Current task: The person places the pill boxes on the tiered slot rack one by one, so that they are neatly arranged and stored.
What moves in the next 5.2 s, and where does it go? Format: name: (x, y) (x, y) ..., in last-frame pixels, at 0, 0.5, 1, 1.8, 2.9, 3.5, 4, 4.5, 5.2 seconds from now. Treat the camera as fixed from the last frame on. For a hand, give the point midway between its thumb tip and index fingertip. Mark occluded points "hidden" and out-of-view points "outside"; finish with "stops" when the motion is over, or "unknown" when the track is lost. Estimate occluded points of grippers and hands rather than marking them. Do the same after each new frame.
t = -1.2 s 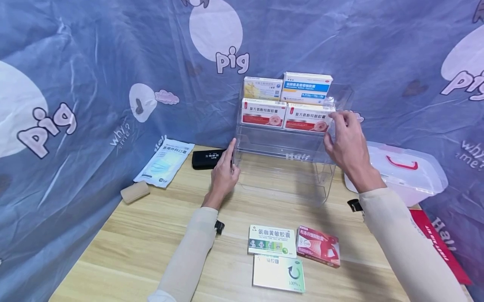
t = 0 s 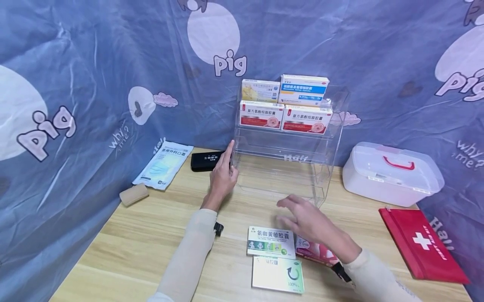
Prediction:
white pill box with green picture strip: (271, 242) (271, 242) (270, 243) (268, 241) (283, 185) (291, 140) (283, 139) (275, 137) (258, 140)
right hand: (283, 213) (276, 246) (288, 251) (286, 235) (309, 184) (319, 139) (307, 136) (298, 133) (283, 136)

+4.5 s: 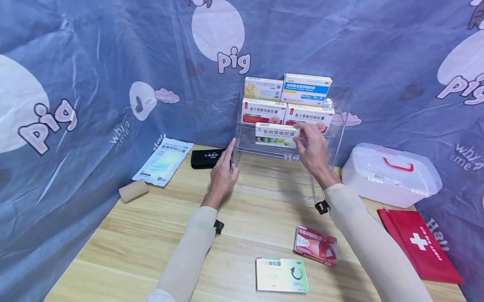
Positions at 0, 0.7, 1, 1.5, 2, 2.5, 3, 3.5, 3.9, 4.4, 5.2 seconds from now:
white pill box with green picture strip: (277, 136) (260, 138) stops
red pill box: (315, 246) (315, 246) (315, 246) (315, 246) (315, 246) (315, 246) (315, 246) (314, 245) (311, 245) (309, 249) (316, 210)
right hand: (300, 132) (285, 135) (283, 135) (283, 136) (309, 149) (339, 193) (346, 239) (338, 253) (331, 257) (327, 252) (337, 210)

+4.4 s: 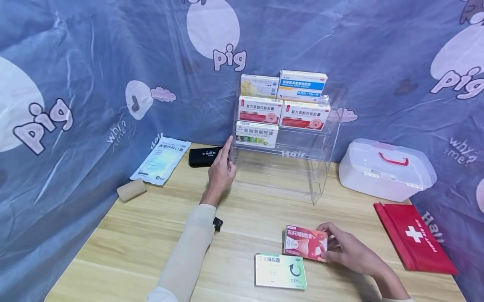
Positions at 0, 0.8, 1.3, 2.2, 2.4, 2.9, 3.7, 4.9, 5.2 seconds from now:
red pill box: (306, 243) (313, 206) (324, 153) (301, 136) (299, 137) (295, 140) (296, 140) stops
right hand: (324, 247) (334, 206) (348, 154) (324, 130) (320, 133) (322, 135) (323, 137) (320, 190) (303, 218)

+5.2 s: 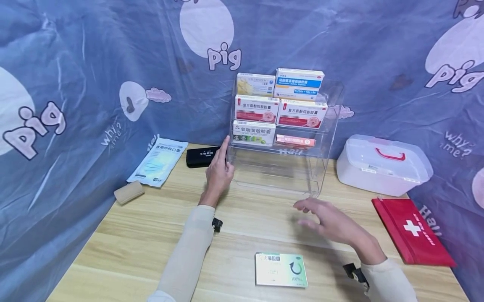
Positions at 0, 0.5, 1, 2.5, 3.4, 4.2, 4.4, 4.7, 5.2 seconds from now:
pale green pill box with circular arrow: (281, 269) (281, 269) (280, 270) (274, 263) (293, 163) (273, 160) (264, 160) (254, 159) (249, 158)
right hand: (302, 216) (298, 258) (296, 269) (291, 255) (318, 164) (293, 158) (285, 158) (276, 158) (272, 159)

